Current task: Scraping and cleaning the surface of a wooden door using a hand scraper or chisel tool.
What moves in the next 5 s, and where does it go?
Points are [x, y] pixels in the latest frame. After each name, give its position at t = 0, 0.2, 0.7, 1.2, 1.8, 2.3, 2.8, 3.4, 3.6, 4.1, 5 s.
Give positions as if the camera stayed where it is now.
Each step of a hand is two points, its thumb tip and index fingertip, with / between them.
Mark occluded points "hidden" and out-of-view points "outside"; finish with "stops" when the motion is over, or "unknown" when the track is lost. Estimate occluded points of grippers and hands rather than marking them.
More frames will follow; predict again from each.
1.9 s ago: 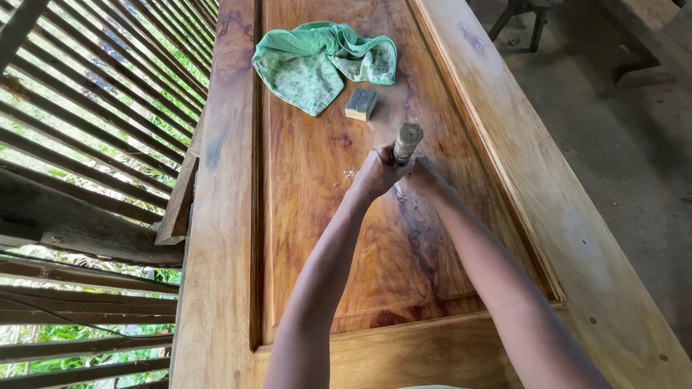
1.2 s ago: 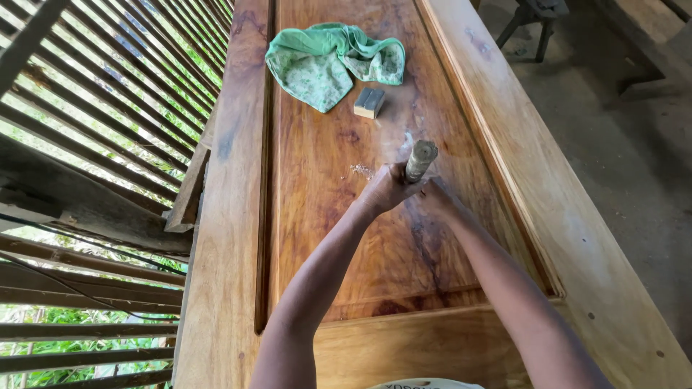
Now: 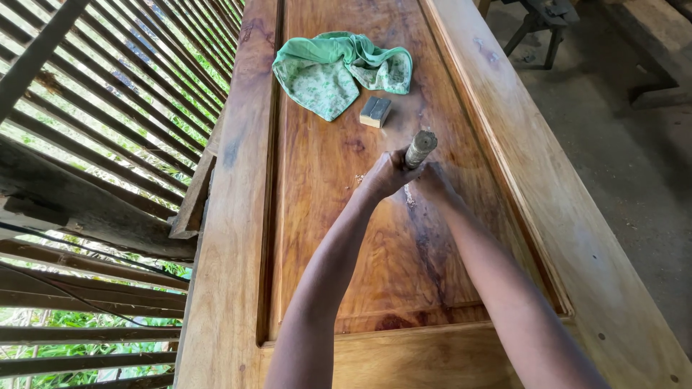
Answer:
long-handled wooden scraper with metal blade: [416, 155] [417, 156] [421, 176] [418, 154] [417, 151] [421, 167] [422, 163] [415, 140] [416, 144] [426, 175] [427, 151]
left hand: [427, 175]/[416, 165] [427, 175]/[419, 163] [427, 192]/[422, 175] [428, 179]/[415, 170] [429, 170]/[414, 164] [429, 184]/[416, 172] [429, 184]/[419, 177] [425, 160]/[412, 154] [427, 164]/[413, 158] [426, 192]/[423, 164] [433, 169]/[422, 162]
right hand: [402, 170]/[413, 178] [402, 171]/[414, 179] [408, 189]/[421, 198] [408, 177]/[423, 167] [407, 171]/[419, 168] [409, 184]/[419, 187] [412, 186]/[422, 196] [405, 164]/[413, 163] [403, 168]/[411, 169] [411, 196]/[419, 196] [413, 174]/[420, 176]

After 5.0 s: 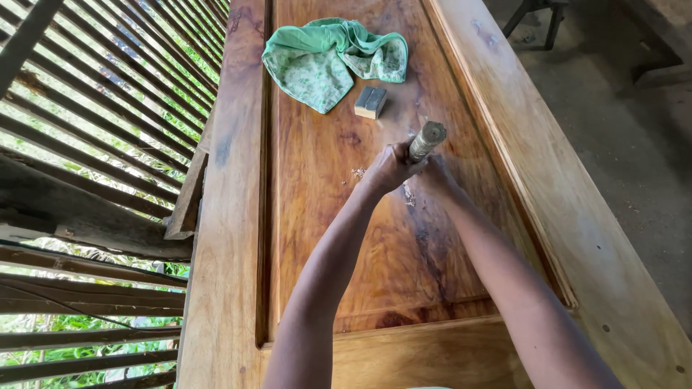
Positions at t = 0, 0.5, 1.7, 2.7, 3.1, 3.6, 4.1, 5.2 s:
long-handled wooden scraper with metal blade: [422, 147] [421, 165] [418, 151] [418, 143] [418, 144] [423, 164] [418, 141] [427, 142]
left hand: [428, 168]/[417, 160] [432, 184]/[423, 172] [428, 176]/[414, 166] [432, 168]/[420, 161] [431, 168]/[415, 163] [430, 186]/[421, 172] [428, 168]/[416, 160] [441, 163]/[424, 156]
right hand: [409, 170]/[417, 171] [414, 182]/[421, 184] [401, 170]/[412, 169] [410, 167]/[420, 171] [405, 172]/[417, 170] [413, 183]/[423, 184] [413, 161]/[424, 164] [410, 165]/[422, 161]

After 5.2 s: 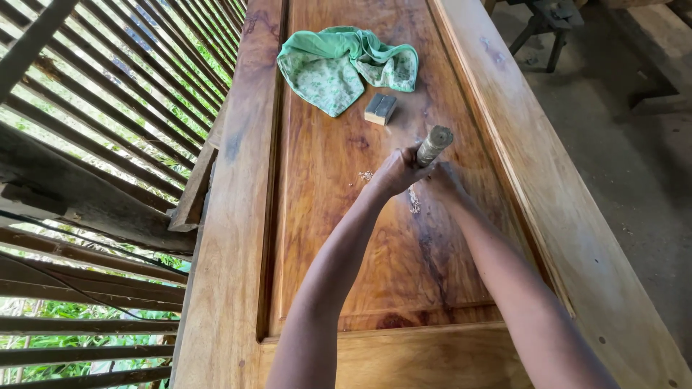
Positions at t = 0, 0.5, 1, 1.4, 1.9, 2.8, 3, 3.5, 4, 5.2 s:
long-handled wooden scraper with metal blade: [428, 151] [429, 160] [433, 175] [423, 152] [429, 161] [428, 154] [426, 153] [434, 174] [436, 186] [436, 184]
left hand: [441, 173]/[425, 165] [440, 182]/[421, 174] [438, 201]/[431, 189] [434, 177]/[421, 167] [437, 183]/[427, 167] [436, 179]/[426, 166] [436, 178]/[422, 167] [444, 198]/[429, 187] [440, 217]/[432, 204] [449, 212]/[440, 197]
right hand: [410, 173]/[423, 170] [412, 181]/[425, 178] [418, 200]/[432, 196] [412, 176]/[424, 182] [412, 179]/[421, 191] [418, 177]/[425, 184] [418, 176]/[428, 179] [420, 189]/[428, 199] [425, 204]/[436, 222] [427, 209]/[434, 218]

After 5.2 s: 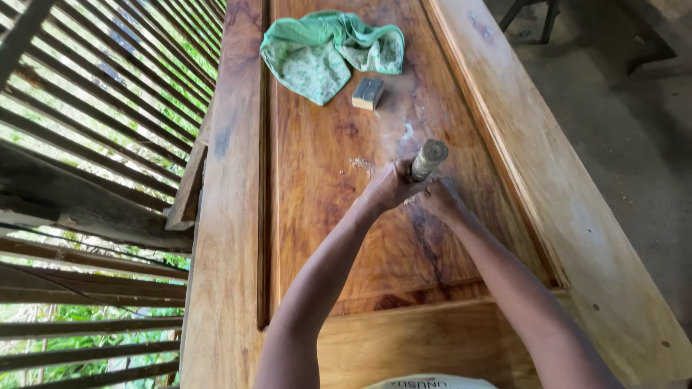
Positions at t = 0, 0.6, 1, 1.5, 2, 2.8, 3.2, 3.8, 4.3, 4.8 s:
long-handled wooden scraper with metal blade: [424, 163] [424, 137] [426, 130] [428, 137] [423, 141] [431, 160] [435, 182] [435, 176] [437, 173] [437, 168]
left hand: [435, 188]/[425, 175] [434, 161]/[429, 151] [434, 148]/[426, 143] [439, 158]/[427, 150] [431, 161]/[425, 154] [430, 179]/[427, 170] [438, 197]/[432, 186] [440, 194]/[428, 187] [443, 190]/[433, 182] [444, 188]/[435, 179]
right hand: [419, 190]/[425, 198] [419, 168]/[418, 172] [414, 153]/[415, 158] [413, 157]/[417, 162] [407, 155]/[413, 160] [413, 182]/[428, 177] [419, 197]/[430, 194] [421, 194]/[427, 195] stops

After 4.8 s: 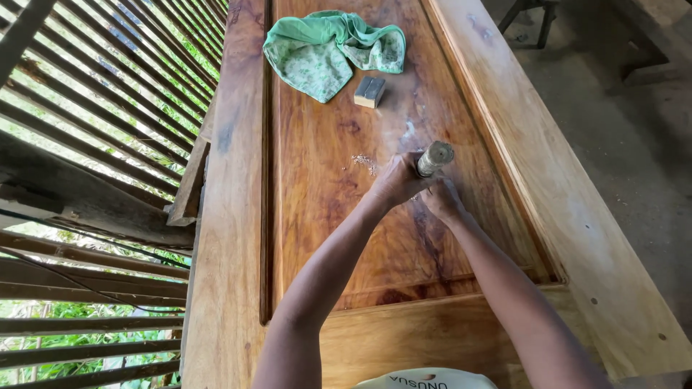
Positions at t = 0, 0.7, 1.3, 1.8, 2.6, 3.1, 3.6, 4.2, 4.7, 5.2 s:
long-handled wooden scraper with metal blade: [430, 162] [430, 160] [343, 187] [264, 231] [316, 269] [325, 242] [411, 123] [413, 124] [417, 113] [486, 58]
left hand: [436, 181]/[427, 173] [436, 180]/[426, 173] [369, 176]/[368, 163] [302, 205]/[294, 198] [334, 258]/[330, 239] [363, 236]/[356, 224] [424, 147]/[418, 138] [427, 142]/[419, 136] [429, 141]/[408, 105] [458, 208]/[491, 184]
right hand: [418, 186]/[424, 191] [420, 178]/[424, 188] [418, 218]/[445, 190] [346, 188]/[370, 164] [385, 183]/[407, 155] [425, 197]/[421, 186] [405, 162]/[409, 161] [402, 154]/[408, 154] [413, 151]/[415, 152] [423, 111]/[425, 107]

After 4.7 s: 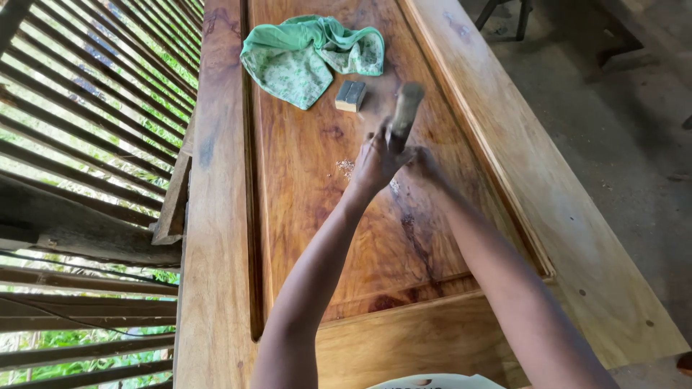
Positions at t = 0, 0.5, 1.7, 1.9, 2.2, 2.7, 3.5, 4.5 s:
long-handled wooden scraper with metal blade: [401, 124] [465, 67] [424, 118] [418, 122] [415, 125] [415, 145] stops
left hand: [414, 153]/[391, 117] [446, 220]/[477, 194] [445, 141]/[427, 127] [440, 139]/[423, 132] [437, 141]/[422, 134] [439, 162]/[417, 156] [430, 158]/[409, 151] [428, 158]/[411, 141]
right hand: [399, 161]/[402, 162] [407, 122]/[408, 118] [406, 168]/[407, 170] [407, 163]/[408, 164] [410, 162]/[411, 161] [408, 181]/[405, 181] [408, 171]/[411, 179] [405, 177]/[405, 179]

